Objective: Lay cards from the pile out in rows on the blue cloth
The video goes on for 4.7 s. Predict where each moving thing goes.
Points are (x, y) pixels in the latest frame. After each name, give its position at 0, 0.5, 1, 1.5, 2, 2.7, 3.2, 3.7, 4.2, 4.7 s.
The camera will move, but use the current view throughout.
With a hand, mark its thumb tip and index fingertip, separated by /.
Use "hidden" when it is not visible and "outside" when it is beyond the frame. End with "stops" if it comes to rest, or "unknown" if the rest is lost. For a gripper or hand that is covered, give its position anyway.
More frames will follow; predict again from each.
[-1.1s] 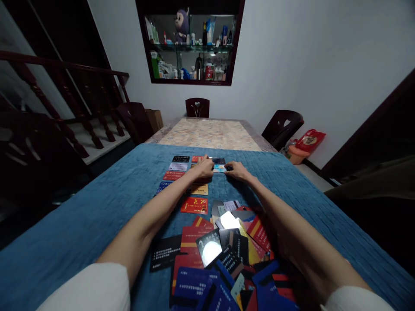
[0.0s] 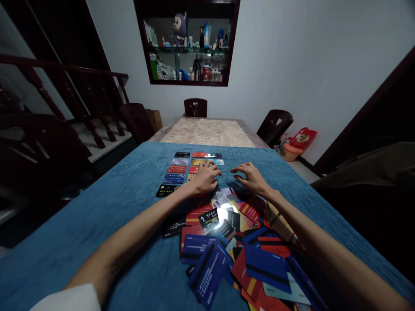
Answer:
dark blue card: (209, 272) (209, 272) (210, 268) (206, 244) (209, 230) (211, 218) (214, 215) (217, 210) (212, 211) (211, 213)
left hand: (216, 180)/(222, 177) (213, 208)/(217, 205) (207, 261)/(214, 225) (206, 235)/(207, 223) (206, 244)/(204, 231) (199, 233)/(204, 231) (197, 222)/(207, 221) (201, 223)/(209, 225) (203, 220)/(208, 214) (193, 218)/(201, 215)
right hand: (235, 176)/(229, 173) (229, 208)/(222, 205) (214, 256)/(209, 235) (215, 244)/(208, 231) (216, 242)/(209, 227) (220, 226)/(213, 223) (223, 222)/(218, 218) (225, 216)/(222, 216) (217, 216)/(213, 216) (222, 217)/(212, 212)

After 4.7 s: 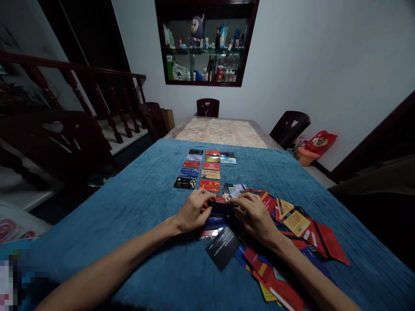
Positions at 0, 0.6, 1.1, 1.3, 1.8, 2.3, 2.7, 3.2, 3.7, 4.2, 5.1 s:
dark blue card: (222, 206) (222, 205) (221, 203) (220, 202) (218, 202) (211, 191) (198, 173) (187, 169) stops
left hand: (209, 206)/(216, 204) (208, 208)/(219, 202) (206, 205)/(216, 198) (206, 204)/(216, 197) (210, 207)/(216, 192) (203, 197)/(211, 181) (191, 179)/(198, 168) (183, 174)/(187, 168) (181, 176)/(187, 172) stops
right hand: (236, 207)/(226, 202) (233, 212)/(224, 200) (232, 207)/(225, 196) (231, 207)/(226, 195) (233, 206)/(228, 193) (223, 199)/(219, 182) (208, 181)/(206, 170) (198, 175)/(196, 169) (196, 177)/(195, 173) stops

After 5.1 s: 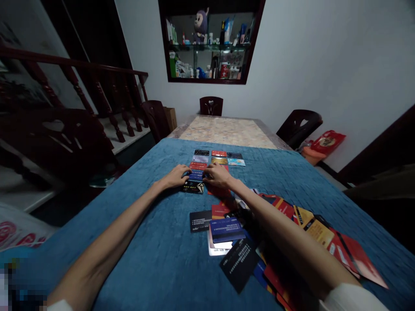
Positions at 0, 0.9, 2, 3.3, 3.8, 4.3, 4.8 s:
red card with gold stripes: (304, 223) (304, 223) (290, 218) (286, 212) (288, 208) stops
left hand: (188, 177)/(192, 174) (200, 174)/(202, 175) (272, 223)/(273, 219) (267, 214)/(261, 212) (263, 204)/(261, 208) (255, 198)/(260, 202) (253, 197)/(258, 201)
right hand: (203, 180)/(203, 175) (236, 179)/(234, 181) (284, 204)/(280, 201) (279, 214)/(272, 206) (282, 207)/(273, 204) (283, 203)/(273, 198) (282, 205)/(272, 198)

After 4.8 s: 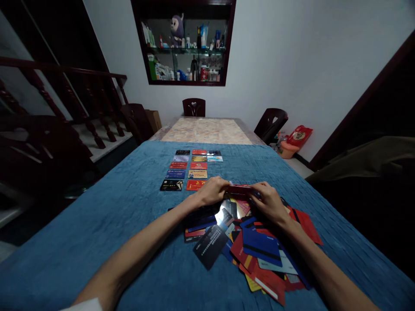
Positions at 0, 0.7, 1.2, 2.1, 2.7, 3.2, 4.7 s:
red card with gold stripes: (240, 189) (238, 187) (241, 188) (238, 191) (236, 191) (236, 187) (232, 181)
left hand: (226, 189)/(231, 192) (224, 189)/(232, 190) (228, 190)/(233, 191) (227, 190)/(233, 191) (223, 190)/(229, 190) (222, 186)/(227, 185) (220, 184)/(226, 176)
right hand: (250, 193)/(242, 188) (251, 190)/(248, 190) (252, 186)/(249, 184) (248, 192)/(241, 188) (248, 192)/(241, 188) (246, 191)/(241, 183) (243, 186)/(237, 174)

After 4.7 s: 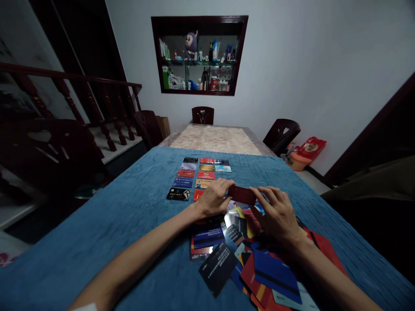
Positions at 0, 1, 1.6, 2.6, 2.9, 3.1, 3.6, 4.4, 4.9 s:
red card with gold stripes: (243, 195) (217, 166) (209, 159) stops
left hand: (230, 197)/(236, 189) (210, 172)/(214, 164) (204, 162)/(206, 159) (202, 163)/(203, 162) (202, 163)/(203, 163) (202, 164)/(202, 164) (201, 161)/(204, 161) (200, 166)/(202, 169) (202, 188)/(205, 189)
right hand: (255, 202)/(248, 188) (226, 173)/(221, 163) (216, 162)/(213, 159) (213, 163)/(211, 161) (212, 164)/(211, 162) (212, 163)/(211, 163) (213, 162)/(211, 160) (228, 172)/(227, 173) (237, 189)/(234, 190)

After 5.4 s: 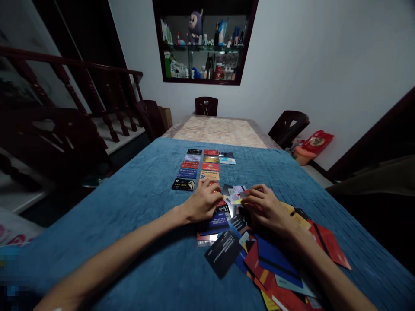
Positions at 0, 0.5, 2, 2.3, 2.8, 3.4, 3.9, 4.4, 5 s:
glossy black card: (222, 212) hidden (242, 208) (244, 207) (244, 205) (244, 199) (243, 196) (242, 194) (242, 193)
left hand: (219, 201)/(223, 202) (239, 219)/(242, 208) (242, 220)/(241, 206) (242, 221)/(245, 205) (239, 216)/(240, 210) (232, 198)/(236, 202) (229, 197)/(240, 191) (227, 193)/(237, 189) (228, 191)/(237, 186)
right hand: (246, 205)/(239, 205) (244, 212)/(235, 204) (250, 202)/(240, 195) (247, 211)/(241, 201) (250, 214)/(244, 204) (256, 201)/(245, 196) (256, 200)/(246, 189) (253, 200)/(246, 188) (255, 197)/(249, 184)

